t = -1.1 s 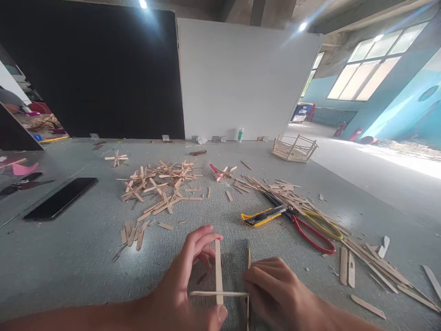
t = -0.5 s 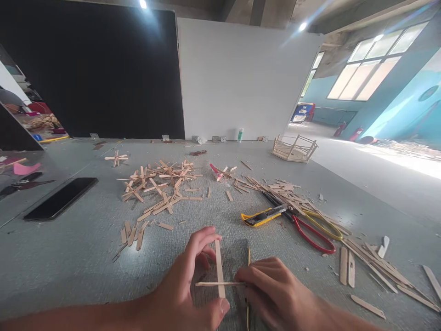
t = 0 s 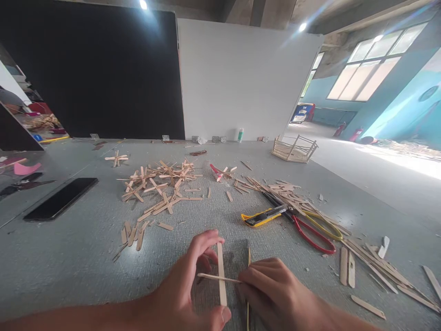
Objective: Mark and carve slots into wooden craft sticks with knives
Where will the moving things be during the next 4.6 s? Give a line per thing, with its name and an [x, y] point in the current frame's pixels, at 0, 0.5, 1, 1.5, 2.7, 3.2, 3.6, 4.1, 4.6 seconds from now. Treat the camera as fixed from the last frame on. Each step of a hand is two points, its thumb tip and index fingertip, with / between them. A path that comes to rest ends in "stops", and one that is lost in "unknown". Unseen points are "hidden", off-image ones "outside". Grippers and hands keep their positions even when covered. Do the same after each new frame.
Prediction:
plain wooden craft stick: [222, 274] [226, 292] [224, 275] [213, 255] [221, 267] [222, 269] [222, 269] [222, 267] [222, 264]
slotted wooden craft stick: [220, 279] [225, 267] [225, 268] [220, 278] [224, 274] [225, 271] stops
left hand: [218, 316]/[218, 240] outside/[226, 249] [222, 313]/[223, 248] [215, 279]/[219, 244] [213, 302]/[229, 248] [214, 306]/[229, 251] [213, 307]/[230, 251] [215, 309]/[230, 250] [217, 302]/[229, 248]
right hand: [244, 279]/[243, 297] [245, 268]/[248, 289] [246, 275]/[242, 288] [246, 283]/[245, 300] [245, 277]/[244, 295] [243, 274]/[245, 293] stops

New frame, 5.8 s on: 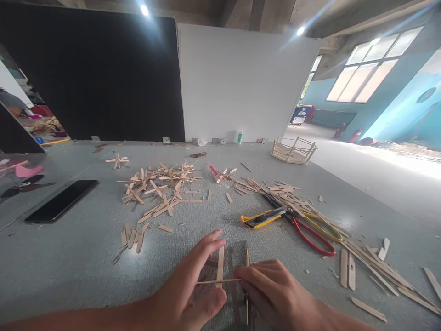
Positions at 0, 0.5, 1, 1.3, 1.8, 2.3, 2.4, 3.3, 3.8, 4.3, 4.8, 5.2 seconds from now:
plain wooden craft stick: [220, 266] [220, 267] [220, 271] [221, 273] [221, 275] [221, 277] [222, 277] [220, 283] [220, 277] [223, 284] [225, 265] [227, 267]
slotted wooden craft stick: [220, 281] [219, 282] [220, 280] [223, 273] [227, 264] [228, 266] [228, 266] [225, 271] [226, 269] [223, 278] [223, 271] [226, 272]
left hand: [225, 298]/[224, 242] [224, 298]/[225, 242] [222, 301]/[226, 246] [223, 306]/[229, 251] [223, 305]/[228, 246] [223, 313]/[227, 247] [223, 315]/[227, 247] [229, 330]/[229, 253] [223, 305]/[233, 255] [224, 288]/[232, 258] [217, 282]/[223, 245] [219, 289]/[224, 247]
right hand: [245, 282]/[234, 284] [245, 282]/[234, 284] [244, 281]/[233, 283] [244, 276]/[236, 279] [246, 269]/[239, 277] [245, 270]/[239, 279] [246, 271]/[239, 279] [246, 272]/[239, 282] [246, 274]/[240, 285] [247, 280]/[239, 288] [249, 271]/[236, 264] [254, 272]/[240, 264]

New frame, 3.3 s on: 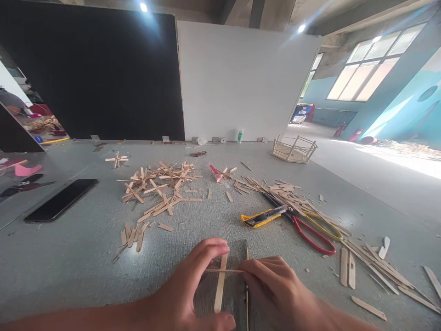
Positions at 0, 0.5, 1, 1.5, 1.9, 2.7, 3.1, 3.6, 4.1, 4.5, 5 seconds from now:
plain wooden craft stick: [220, 282] [220, 277] [223, 286] [226, 266] [228, 267] [226, 264] [230, 252] [229, 253] [208, 241] stops
slotted wooden craft stick: [225, 270] [226, 268] [223, 277] [224, 270] [226, 271] [240, 236] [236, 259] [240, 268] [226, 240] [232, 256] [254, 282]
black pen-style craft knife: [271, 200] [271, 200] [271, 200] [271, 200] [271, 200] [271, 200] [271, 200] [271, 200] [271, 200] [264, 201] [261, 204]
left hand: [229, 330]/[230, 252] [223, 304]/[234, 254] [225, 287]/[233, 257] [217, 281]/[224, 244] [220, 288]/[224, 246] [205, 274]/[220, 247] [210, 284]/[233, 277] [213, 287]/[234, 274] [208, 280]/[225, 252] [213, 293]/[231, 269] [224, 316]/[248, 293]
right hand: [247, 271]/[239, 281] [247, 273]/[241, 284] [248, 279]/[239, 287] [249, 270]/[236, 263] [254, 271]/[240, 263] [261, 239]/[252, 238] [245, 249]/[237, 258] [268, 218]/[261, 211] [275, 207]/[268, 206] [271, 208]/[266, 209] [268, 211]/[261, 211]

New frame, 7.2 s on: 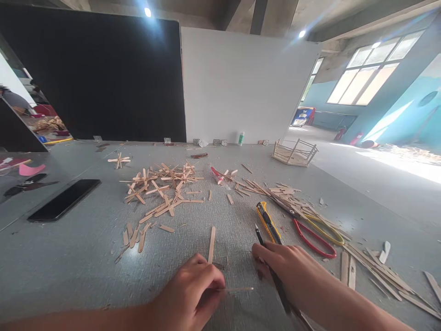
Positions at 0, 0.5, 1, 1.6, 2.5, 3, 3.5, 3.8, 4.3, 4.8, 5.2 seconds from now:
slotted wooden craft stick: [232, 290] [234, 285] [237, 281] [236, 278] [231, 277] [232, 275] [231, 278] [232, 280] [233, 281] [231, 279] [233, 283]
black pen-style craft knife: [274, 271] [287, 261] [281, 251] [277, 281] [267, 286] stops
yellow utility knife: [269, 225] [267, 221] [265, 219] [280, 212] stops
thin yellow-edged carving tool: [298, 314] [293, 298] [293, 270] [293, 238] stops
left hand: [215, 286]/[221, 296] [215, 288]/[220, 298] [217, 287]/[224, 296] [215, 281]/[220, 294] [214, 277]/[220, 289] [215, 277]/[222, 289] [215, 276]/[225, 287] [216, 277]/[225, 288] [214, 279]/[228, 294] [213, 283]/[232, 291] [214, 288]/[228, 296]
right hand: [270, 264]/[268, 277] [279, 252]/[280, 258] [288, 250]/[269, 249] [259, 271]/[245, 260] [252, 292]/[238, 287] [253, 292]/[239, 288] [254, 293]/[240, 287] [254, 295]/[239, 288] [255, 294]/[240, 291] [254, 289]/[240, 286] [253, 293]/[238, 289]

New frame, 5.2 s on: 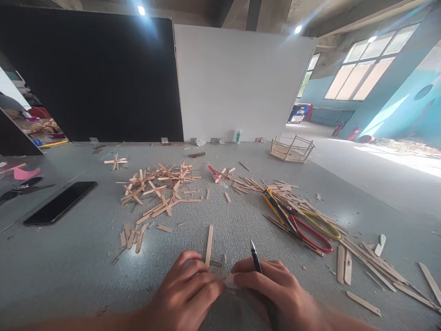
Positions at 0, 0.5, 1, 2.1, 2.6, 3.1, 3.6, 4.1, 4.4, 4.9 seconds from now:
plain wooden craft stick: [209, 245] [209, 245] [209, 245] [209, 245] [209, 245] [209, 245] [209, 245] [210, 247] [228, 275] [233, 286]
slotted wooden craft stick: [229, 280] [230, 280] [232, 284] [233, 244] [235, 264] [228, 268] [228, 259] [234, 232] [237, 227] [237, 227]
black pen-style craft knife: [263, 285] [262, 286] [262, 288] [270, 266] [273, 263] [275, 285] [259, 288] [259, 268] [276, 274] [293, 286]
left hand: [210, 286]/[225, 293] [214, 287]/[230, 286] [217, 291]/[231, 290] [210, 282]/[223, 288] [207, 279]/[225, 278] [207, 283]/[225, 289] [207, 274]/[225, 277] [201, 264]/[212, 254] [206, 268]/[222, 274] [216, 278]/[222, 288]
right hand: [249, 290]/[234, 286] [250, 291]/[234, 290] [248, 296]/[233, 295] [248, 247]/[245, 247] [253, 246]/[248, 246] [252, 267]/[250, 278] [239, 274]/[229, 280] [249, 252]/[235, 240] [262, 253]/[251, 223] [246, 269]/[240, 278]

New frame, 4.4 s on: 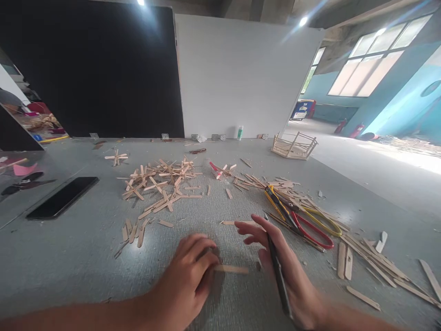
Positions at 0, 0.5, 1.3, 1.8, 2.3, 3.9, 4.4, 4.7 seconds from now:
plain wooden craft stick: [229, 269] [234, 280] [230, 280] [228, 279] [226, 284] [231, 283] [227, 283] [226, 284]
black pen-style craft knife: [278, 269] [295, 281] [278, 275] [277, 277] [278, 278] [291, 248] [282, 281] [280, 278]
left hand: [207, 262]/[223, 269] [218, 272]/[223, 282] [225, 281]/[225, 288] [225, 277]/[225, 286] outside/[239, 329] outside outside unknown
right hand: [263, 249]/[253, 219] [247, 264]/[241, 273] [233, 274]/[245, 285] [230, 273]/[243, 282] [234, 271]/[250, 288] [243, 234]/[252, 241] [234, 274]/[253, 292] [234, 274]/[254, 290]

